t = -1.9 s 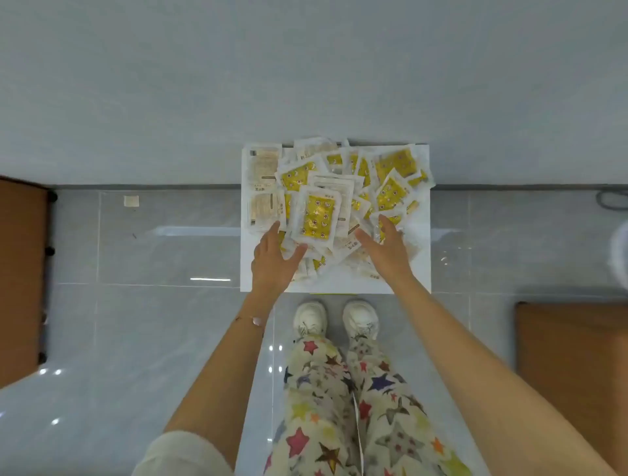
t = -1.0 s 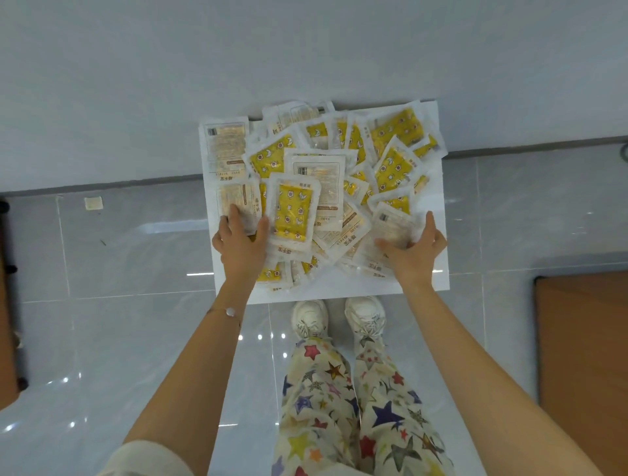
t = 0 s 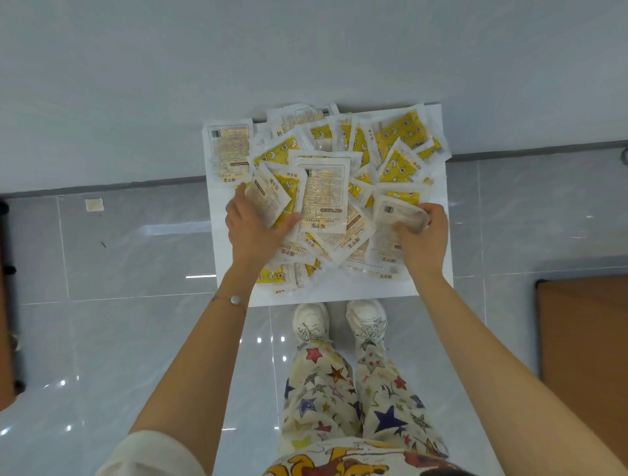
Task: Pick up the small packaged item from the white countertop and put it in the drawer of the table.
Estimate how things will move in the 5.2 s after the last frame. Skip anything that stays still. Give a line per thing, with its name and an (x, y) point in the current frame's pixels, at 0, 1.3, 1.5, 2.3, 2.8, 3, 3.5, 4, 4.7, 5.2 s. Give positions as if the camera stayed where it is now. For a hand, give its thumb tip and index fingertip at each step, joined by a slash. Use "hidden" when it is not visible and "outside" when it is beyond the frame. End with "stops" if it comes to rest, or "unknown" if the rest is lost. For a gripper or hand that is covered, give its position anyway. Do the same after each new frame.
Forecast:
stack of white sachets: (270, 194) outside outside outside outside outside outside outside outside outside
stack of white sachets: (394, 228) (180, 428) outside hidden outside outside outside outside outside outside
left hand: (299, 213)/(247, 189) outside unknown
right hand: (396, 226)/(414, 209) outside/(138, 320) unknown

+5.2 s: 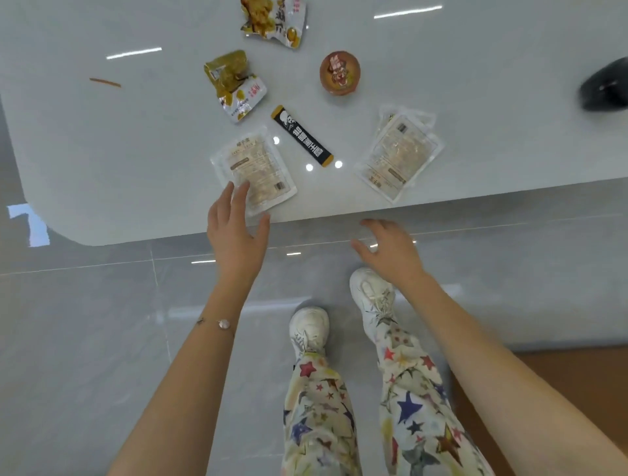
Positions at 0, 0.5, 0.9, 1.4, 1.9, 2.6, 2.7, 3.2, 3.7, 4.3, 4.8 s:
stack of white sachets: (254, 171) (254, 171) (254, 171) (254, 171) (254, 171) (256, 165) (259, 169) (288, 238) (265, 254) (264, 260) (264, 260)
stack of white sachets: (399, 154) (399, 154) (399, 154) (399, 154) (399, 154) (389, 161) (384, 171) (376, 228) (331, 244) (320, 244) (320, 244)
white table drawer: hidden (358, 210) (373, 222) (374, 243) (362, 253) stops
left hand: (265, 212)/(246, 183) (269, 227)/(254, 194) (271, 245)/(256, 213) (278, 276)/(265, 244) (278, 246)/(256, 216) (259, 176)/(218, 164) (263, 178)/(219, 161) (287, 243)/(268, 225) (266, 259)/(250, 247) (160, 272)/(133, 217) unknown
right hand: (352, 240)/(363, 226) (320, 231)/(343, 200) (327, 273)/(347, 245) (333, 318)/(350, 286) (335, 309)/(346, 299) (381, 159)/(418, 113) (377, 168)/(417, 122) (378, 219)/(388, 203) (328, 240)/(339, 233) (358, 249)/(378, 186) unknown

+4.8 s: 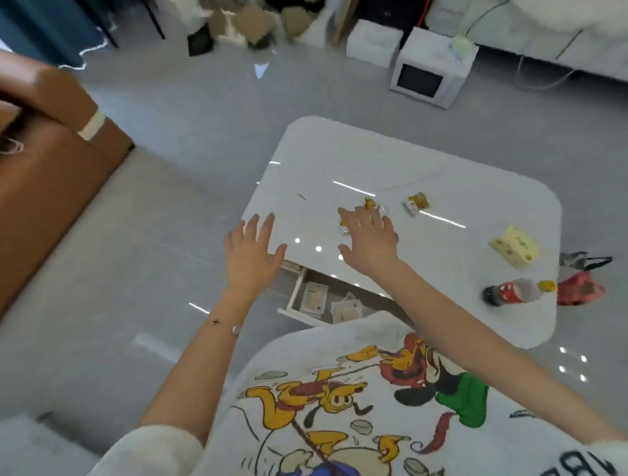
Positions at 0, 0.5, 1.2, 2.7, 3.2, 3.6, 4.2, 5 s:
left hand: (282, 244)/(266, 222) (14, 340)/outside outside outside outside outside outside outside
right hand: (342, 242)/(345, 205) (81, 281)/(61, 241) outside outside outside outside outside outside

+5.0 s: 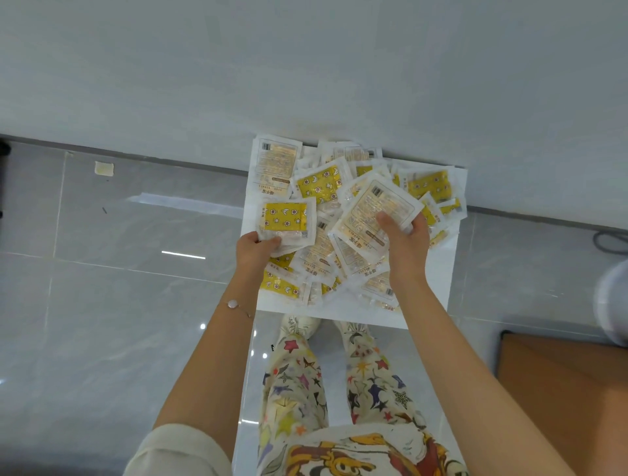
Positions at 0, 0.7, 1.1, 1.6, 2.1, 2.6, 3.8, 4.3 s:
bunch of yellow and white sachets: (286, 221) (263, 233) (62, 406) hidden hidden hidden outside outside
bunch of white and yellow sachets: (375, 216) (359, 233) (270, 310) outside outside outside outside outside
left hand: (278, 240)/(274, 237) (247, 248)/(234, 232) (27, 431)/outside unknown
right hand: (380, 214)/(395, 202) (367, 228)/(376, 208) (259, 296)/(289, 238) unknown

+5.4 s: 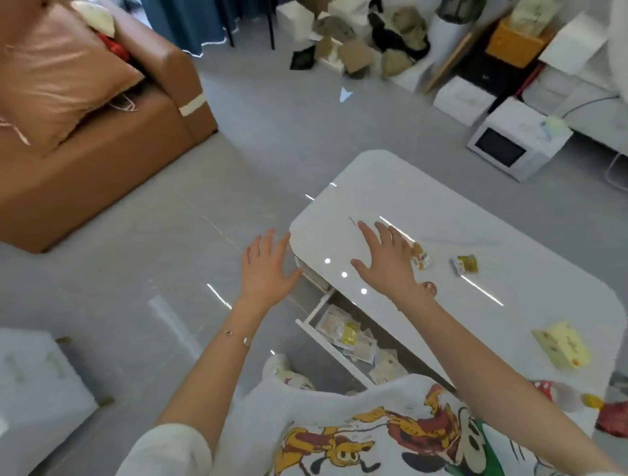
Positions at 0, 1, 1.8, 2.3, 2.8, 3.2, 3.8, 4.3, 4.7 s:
left hand: (300, 268)/(285, 232) (44, 230)/(12, 221) outside outside outside outside outside outside outside
right hand: (353, 256)/(365, 219) (96, 181)/(92, 150) outside outside outside outside outside outside outside

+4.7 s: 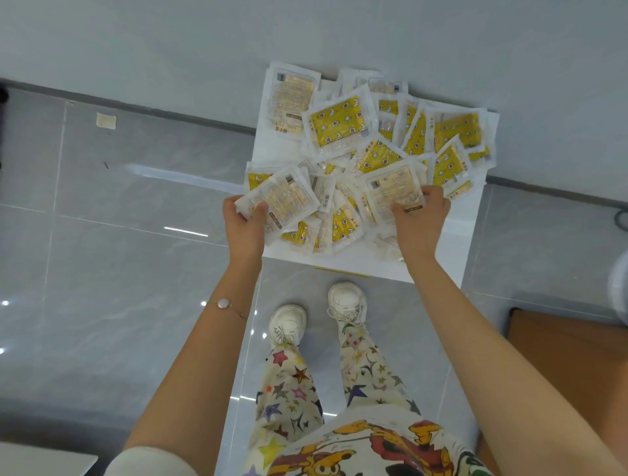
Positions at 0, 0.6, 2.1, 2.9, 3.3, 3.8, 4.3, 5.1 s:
bunch of white and yellow sachets: (280, 200) (268, 204) hidden outside outside outside outside outside
bunch of white and yellow sachets: (391, 193) (396, 202) hidden hidden hidden outside outside outside
left hand: (263, 205)/(249, 199) (250, 216)/(237, 210) unknown

